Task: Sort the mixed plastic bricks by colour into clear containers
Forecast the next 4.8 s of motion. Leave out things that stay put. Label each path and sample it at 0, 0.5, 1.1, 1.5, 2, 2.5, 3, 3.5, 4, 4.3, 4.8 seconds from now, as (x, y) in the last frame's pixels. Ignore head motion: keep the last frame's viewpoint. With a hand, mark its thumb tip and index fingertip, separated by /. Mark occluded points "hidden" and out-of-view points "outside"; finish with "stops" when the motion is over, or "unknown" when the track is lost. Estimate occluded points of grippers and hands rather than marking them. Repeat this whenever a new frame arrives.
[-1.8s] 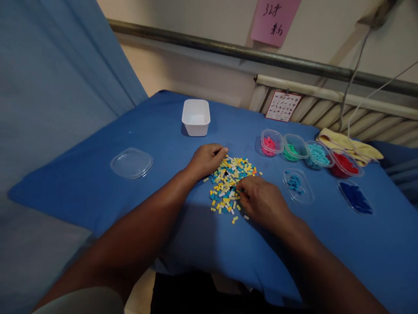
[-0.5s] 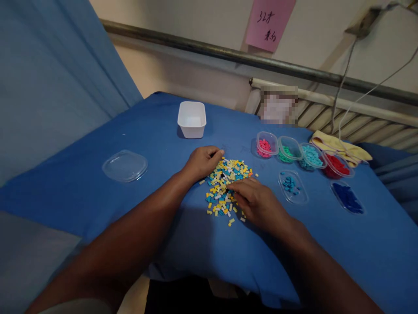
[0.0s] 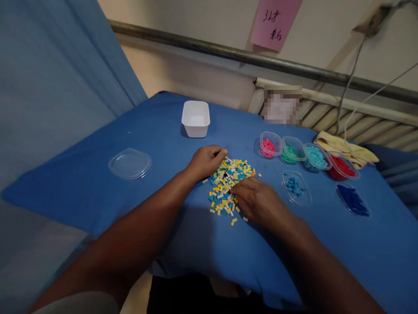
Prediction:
right hand: (237, 197)/(231, 197) (235, 202)/(231, 207) (238, 197)/(234, 197) (235, 200)/(232, 202) (245, 190)/(240, 190) (294, 180)/(289, 174) (238, 198)/(234, 200) (240, 204)/(231, 204) (237, 208)/(230, 208) (237, 207)/(230, 209) (259, 190)/(253, 188)

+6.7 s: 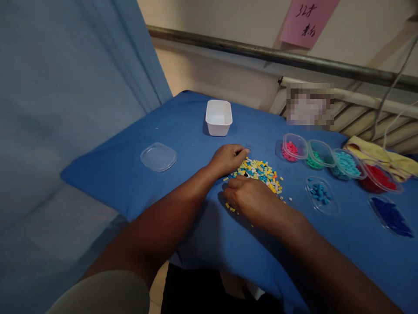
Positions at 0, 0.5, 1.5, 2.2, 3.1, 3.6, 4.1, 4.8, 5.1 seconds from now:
right hand: (228, 199)/(231, 204) (225, 203)/(226, 205) (321, 182)/(318, 178) (237, 200)/(238, 196) (278, 183)/(272, 181) (327, 183)/(325, 182) (248, 196)/(241, 197) (252, 196)/(248, 198) (246, 197)/(243, 198)

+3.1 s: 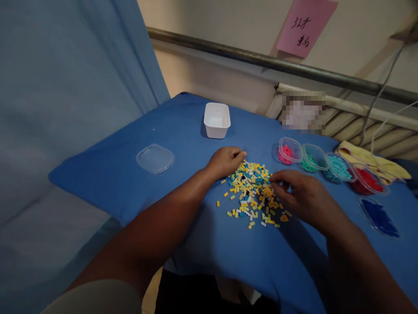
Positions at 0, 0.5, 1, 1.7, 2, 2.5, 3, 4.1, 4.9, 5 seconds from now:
right hand: (275, 185)/(269, 184) (322, 186)/(320, 185) (246, 198)/(239, 199) (250, 198)/(246, 200) (244, 199)/(241, 200) (238, 196)/(237, 199) (275, 190)/(266, 187) (243, 216)/(236, 217) (265, 184)/(258, 181) (267, 185)/(260, 182)

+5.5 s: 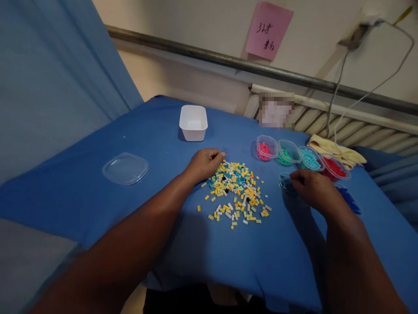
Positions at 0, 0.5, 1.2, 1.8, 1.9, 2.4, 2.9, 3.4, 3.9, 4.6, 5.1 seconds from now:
right hand: (294, 180)/(291, 176) (223, 219)/(220, 189) (247, 181)/(240, 179) (246, 186)/(240, 178) (245, 187)/(239, 180) (244, 187)/(239, 184) (257, 181)/(251, 178) (285, 176)/(280, 171) (257, 180)/(252, 176) (258, 180)/(256, 179) (295, 176)/(292, 172)

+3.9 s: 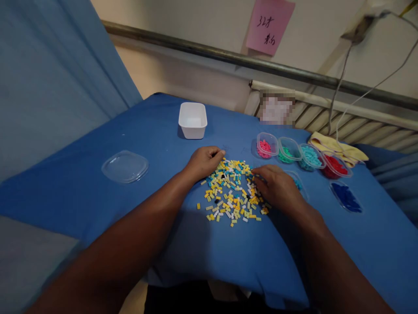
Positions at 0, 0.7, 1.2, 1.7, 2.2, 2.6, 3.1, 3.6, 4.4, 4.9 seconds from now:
right hand: (257, 178)/(252, 174) (258, 178)/(256, 177) (295, 174)/(292, 170) (258, 175)/(252, 172) (243, 179)/(236, 178) (240, 185)/(233, 183) (237, 182)/(234, 186) (234, 180)/(232, 183) (294, 175)/(290, 174) (248, 193)/(240, 193)

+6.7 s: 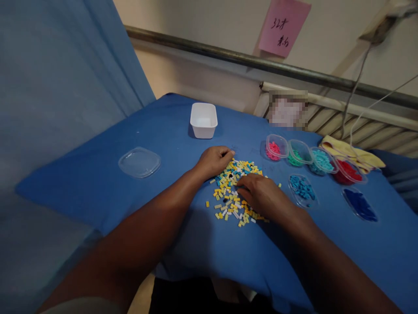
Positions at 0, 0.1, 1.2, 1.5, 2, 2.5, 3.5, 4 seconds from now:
left hand: (235, 152)/(227, 163) (235, 152)/(227, 163) (237, 160)/(237, 160) (242, 172)/(244, 162) (235, 158)/(238, 153) (244, 175)/(245, 160) (231, 145)/(229, 154) (231, 145)/(229, 153)
right hand: (240, 190)/(238, 190) (241, 190)/(238, 191) (303, 172)/(298, 169) (243, 185)/(239, 165) (257, 200)/(248, 183) (264, 204)/(253, 196) (266, 179)/(261, 176) (308, 175)/(303, 171)

